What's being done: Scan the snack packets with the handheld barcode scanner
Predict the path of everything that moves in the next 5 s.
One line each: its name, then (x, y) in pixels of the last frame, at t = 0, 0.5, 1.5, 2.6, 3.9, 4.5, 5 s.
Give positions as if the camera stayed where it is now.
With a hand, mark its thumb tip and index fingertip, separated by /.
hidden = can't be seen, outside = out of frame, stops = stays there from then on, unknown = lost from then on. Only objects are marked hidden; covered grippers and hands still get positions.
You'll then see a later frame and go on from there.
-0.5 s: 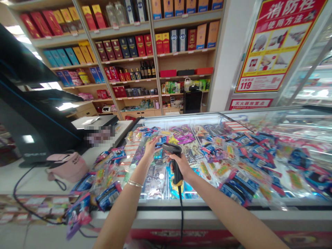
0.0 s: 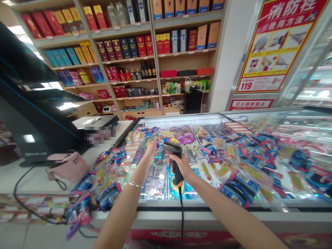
black and yellow barcode scanner: (175, 160) (176, 160) (213, 183) (216, 170) (309, 193) (178, 170) (149, 174)
blue and pink snack packet: (160, 142) (161, 143) (174, 150) (168, 147) hidden hidden hidden
left hand: (158, 136)/(162, 139) (160, 136)/(164, 138) (170, 147)/(168, 141) (171, 143)/(169, 139) (221, 156)/(216, 147) (121, 159)/(121, 153) (112, 172)/(103, 168)
right hand: (170, 155)/(168, 156) (170, 155)/(168, 154) (203, 179)/(198, 175) (208, 166)/(203, 164) (297, 181)/(284, 177) (173, 165)/(169, 166) (145, 169)/(142, 174)

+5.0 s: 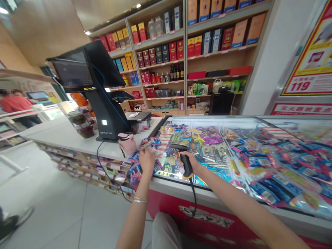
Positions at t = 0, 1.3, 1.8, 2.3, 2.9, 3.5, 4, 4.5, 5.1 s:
black and yellow barcode scanner: (184, 158) (202, 151) (211, 151) (217, 158) (217, 157) (217, 158) (216, 156) (298, 161) outside
clear packet with yellow snack: (146, 147) (183, 137) (186, 139) (189, 137) (190, 137) (190, 137) (191, 135) (222, 137) (252, 147)
left hand: (153, 153)/(147, 148) (181, 132)/(184, 132) (190, 137)/(186, 136) (195, 136)/(189, 133) (197, 137)/(191, 134) (197, 137)/(191, 134) (195, 135)/(191, 134) (234, 141)/(227, 132) (257, 152)/(253, 144)
right hand: (181, 153)/(177, 157) (198, 145)/(196, 147) (207, 145)/(205, 146) (208, 154)/(210, 158) (209, 154)/(210, 157) (209, 155)/(208, 157) (211, 153)/(208, 154) (289, 153)/(281, 154) outside

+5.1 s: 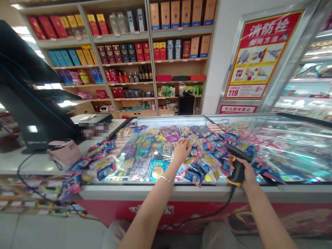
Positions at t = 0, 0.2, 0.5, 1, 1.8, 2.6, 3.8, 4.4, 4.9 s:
black and yellow barcode scanner: (239, 164) (239, 164) (238, 165) (215, 156) (140, 161) (143, 160) (174, 150) stops
clear packet with yellow snack: hidden hidden hidden hidden (103, 157) (118, 148) (158, 140) stops
left hand: (191, 145)/(190, 139) (191, 145)/(191, 139) (191, 146)/(191, 140) (152, 136)/(154, 132) (107, 163)/(105, 159) (120, 151)/(121, 147) (159, 143)/(160, 139) stops
right hand: (236, 159)/(230, 156) (235, 159)/(230, 157) (235, 159)/(230, 156) (212, 151)/(208, 150) (136, 155)/(134, 160) (138, 154)/(136, 158) (171, 145)/(170, 148) stops

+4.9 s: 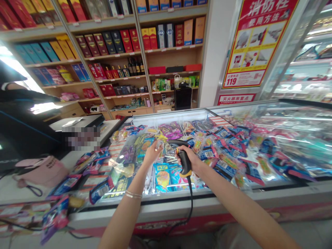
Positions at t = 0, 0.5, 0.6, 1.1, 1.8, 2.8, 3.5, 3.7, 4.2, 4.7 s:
black and yellow barcode scanner: (183, 155) (182, 156) (181, 156) (182, 156) (182, 156) (223, 148) (275, 167) (274, 166) (273, 167) (225, 166)
clear packet with yellow snack: (159, 145) (160, 149) (160, 149) (160, 147) (160, 147) hidden (214, 142) (218, 147) hidden hidden
right hand: (178, 148)/(178, 152) (176, 149)/(176, 155) (176, 149)/(176, 154) (177, 148)/(174, 151) (176, 149)/(175, 152) (218, 137)/(213, 142) (270, 157)/(263, 156) (268, 156)/(262, 156) (268, 157)/(260, 155) (221, 157)/(214, 158)

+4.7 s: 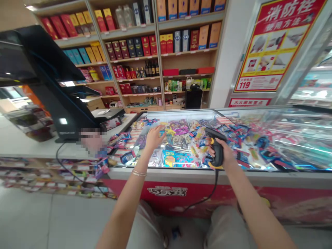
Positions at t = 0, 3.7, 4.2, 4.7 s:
black and yellow barcode scanner: (217, 146) (183, 138) (246, 143) (258, 152)
blue and pink snack packet: hidden hidden (193, 122) (209, 130)
right hand: (215, 139)/(210, 140) (180, 132)/(178, 135) (245, 135)/(237, 138) (254, 145)/(251, 145)

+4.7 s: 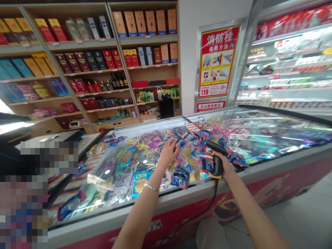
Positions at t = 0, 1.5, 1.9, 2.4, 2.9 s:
black and yellow barcode scanner: (217, 158) (130, 165) (128, 171) (132, 168) (133, 166)
blue and pink snack packet: hidden hidden (77, 170) (116, 161) (110, 155)
left hand: (178, 147)/(178, 140) (73, 160)/(69, 156) (86, 165)/(78, 165) (109, 159)/(111, 153) (106, 158)/(107, 154)
right hand: (213, 152)/(211, 152) (124, 161)/(124, 163) (123, 166)/(122, 170) (128, 162)/(126, 168) (129, 162)/(130, 162)

